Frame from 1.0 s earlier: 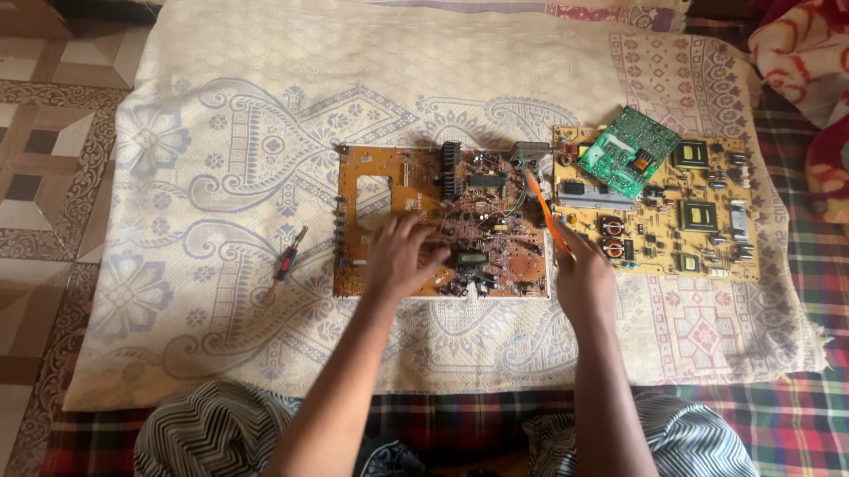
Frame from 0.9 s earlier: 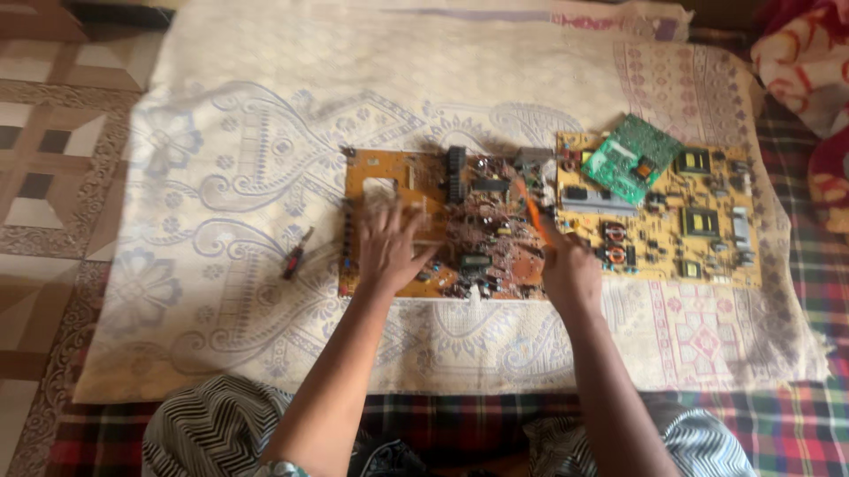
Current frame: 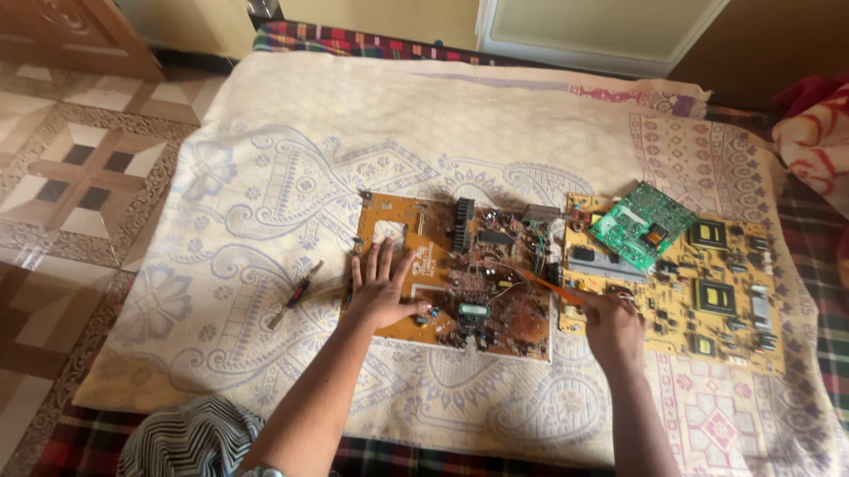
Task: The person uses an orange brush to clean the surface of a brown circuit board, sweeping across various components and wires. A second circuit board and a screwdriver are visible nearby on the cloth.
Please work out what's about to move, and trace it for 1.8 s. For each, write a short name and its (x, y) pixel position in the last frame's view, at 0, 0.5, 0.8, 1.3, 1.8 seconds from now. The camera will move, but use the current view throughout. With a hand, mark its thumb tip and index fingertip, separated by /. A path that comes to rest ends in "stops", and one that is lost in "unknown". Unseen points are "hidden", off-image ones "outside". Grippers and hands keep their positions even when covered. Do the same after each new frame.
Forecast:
orange brush: (552, 288) (544, 275) (561, 280) (547, 278) (564, 254)
right hand: (586, 303)/(571, 292) (568, 299)/(554, 283) (596, 299)/(582, 287) (586, 293)/(564, 281) (588, 258)/(567, 254)

